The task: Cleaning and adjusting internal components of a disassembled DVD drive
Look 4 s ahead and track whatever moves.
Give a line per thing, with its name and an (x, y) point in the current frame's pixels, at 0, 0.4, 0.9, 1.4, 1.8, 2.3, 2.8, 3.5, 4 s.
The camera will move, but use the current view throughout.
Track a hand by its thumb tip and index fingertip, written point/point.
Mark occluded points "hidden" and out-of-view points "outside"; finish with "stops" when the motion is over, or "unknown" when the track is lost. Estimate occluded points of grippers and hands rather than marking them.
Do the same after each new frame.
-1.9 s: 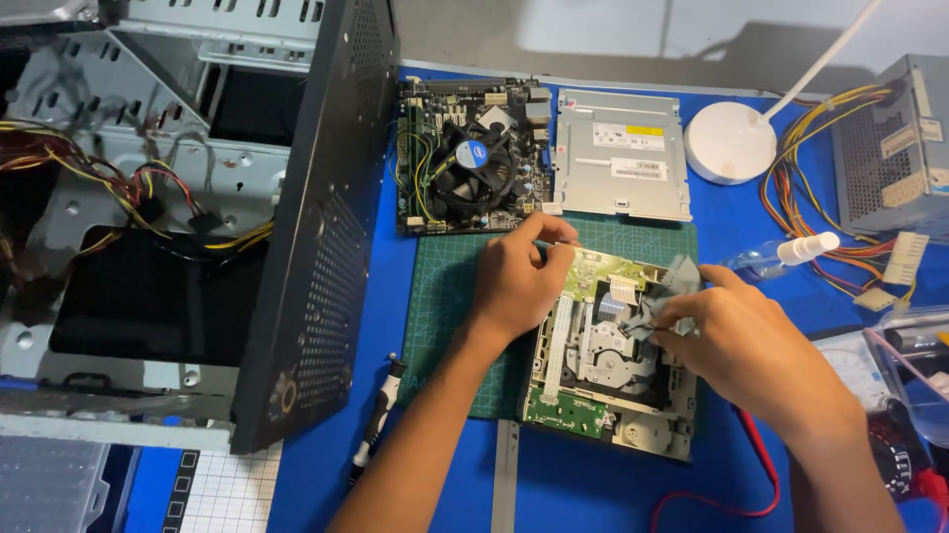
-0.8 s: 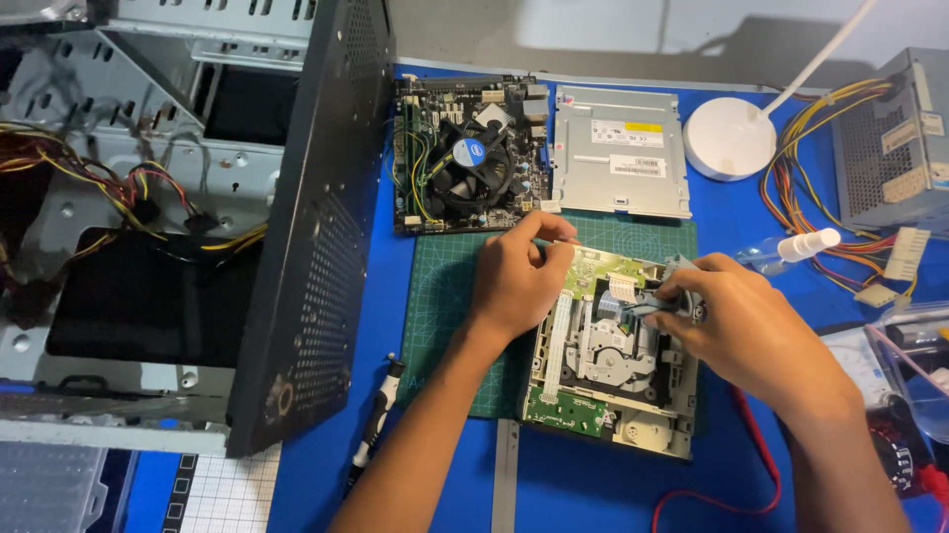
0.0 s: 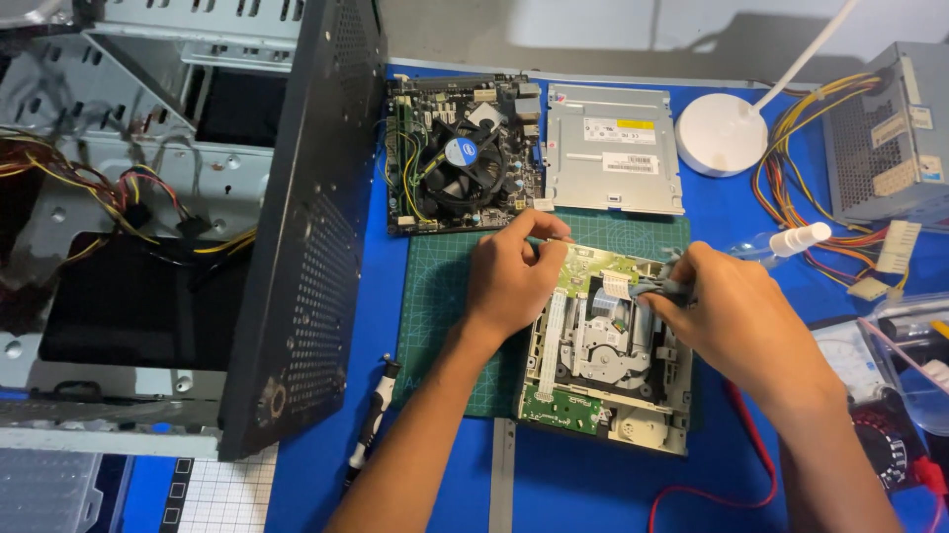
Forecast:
grey-blue cleaning cloth: (663, 284) (675, 286) (669, 302) (670, 308) (666, 310) (681, 275) (674, 278) (667, 268) (657, 263)
right hand: (647, 302)/(680, 294) (671, 314)/(688, 322) (671, 338)/(679, 370) (642, 337)/(679, 366) (651, 351)/(672, 341) (651, 321)/(672, 292) (686, 295)/(690, 295) (655, 284)/(660, 291) (652, 286)/(649, 275)

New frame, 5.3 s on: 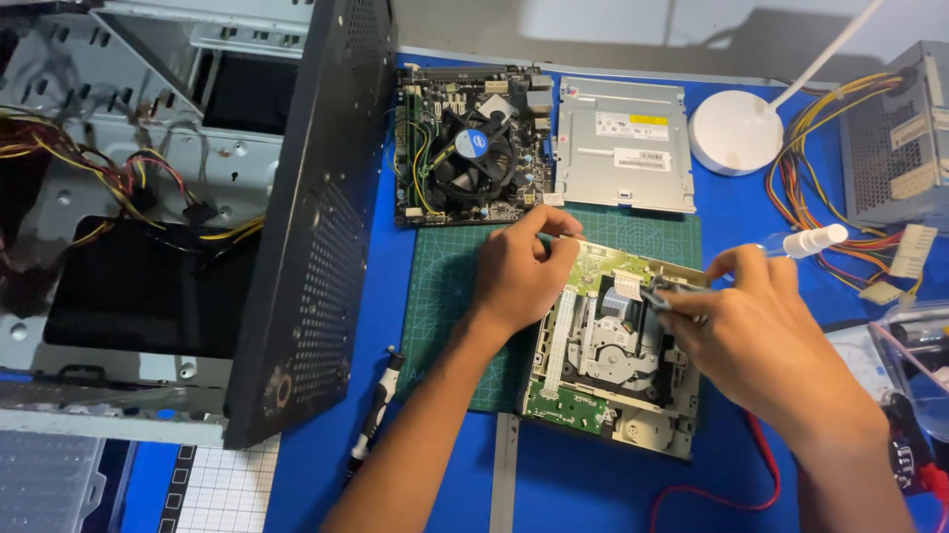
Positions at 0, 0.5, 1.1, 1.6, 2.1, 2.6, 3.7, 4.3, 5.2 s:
grey-blue cleaning cloth: (660, 299) (672, 303) (673, 309) (663, 314) (656, 309) (660, 314) (677, 307) (681, 301) (687, 310)
right hand: (672, 326)/(660, 309) (673, 339)/(663, 333) (652, 349)/(652, 310) (638, 357)/(647, 331) (626, 340)/(649, 298) (632, 349)/(650, 320) (627, 368)/(645, 321) (624, 356)/(649, 308) (686, 359)/(698, 380)

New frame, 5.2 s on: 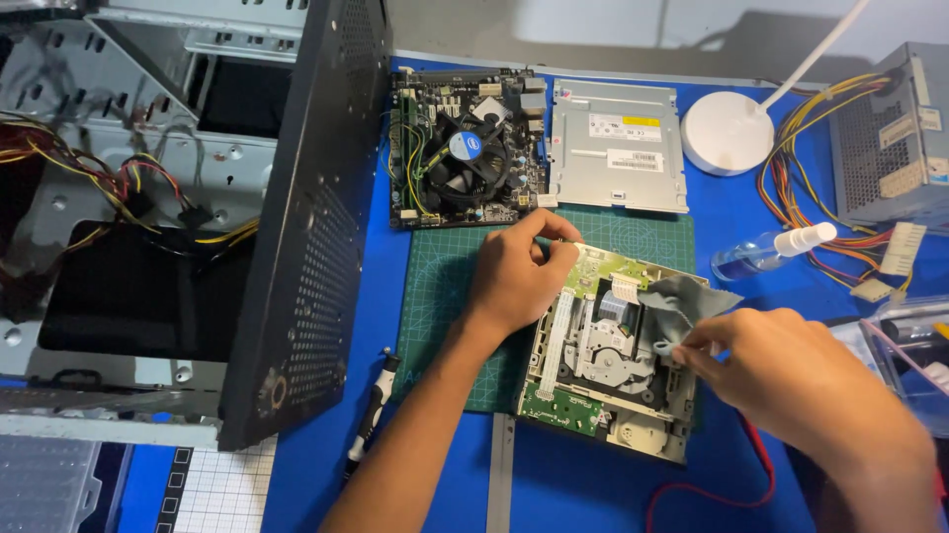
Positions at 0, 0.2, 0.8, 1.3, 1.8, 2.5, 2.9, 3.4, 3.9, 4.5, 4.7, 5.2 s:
grey-blue cleaning cloth: (682, 308) (691, 322) (688, 339) (659, 325) (651, 316) (663, 302) (646, 322) (655, 308) stops
left hand: (559, 248)/(571, 250) (560, 249)/(570, 247) (561, 248)/(572, 248) (560, 248)/(573, 247) (560, 248)/(573, 248) (559, 249)/(571, 248) (559, 247)/(572, 246) (575, 265)/(588, 243) (588, 300)/(606, 249) (589, 296)/(604, 247) (586, 294)/(604, 242) (582, 283)/(605, 246)
right hand: (681, 356)/(693, 377) (698, 366)/(736, 393) (724, 354)/(725, 349) (660, 329)/(660, 321) (657, 329)/(660, 318) (664, 312)/(669, 311) (646, 337)/(649, 335) (663, 321)/(683, 342) (665, 322)/(660, 310) (658, 322)/(666, 331) (664, 327)/(662, 328) (661, 326)/(652, 319)

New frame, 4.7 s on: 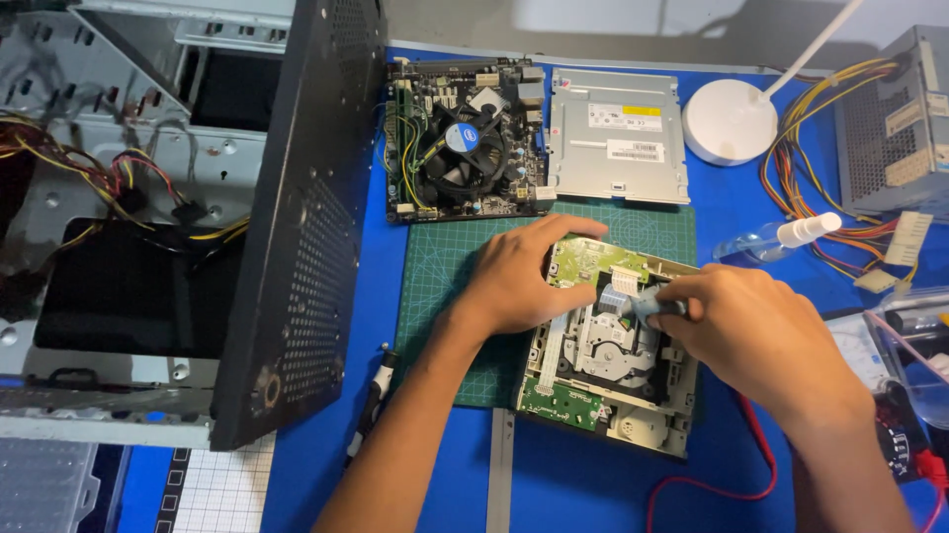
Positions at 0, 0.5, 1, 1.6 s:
right hand: (664, 322)/(662, 323) (662, 320)/(652, 313) (667, 311)/(661, 313) (673, 335)/(691, 333)

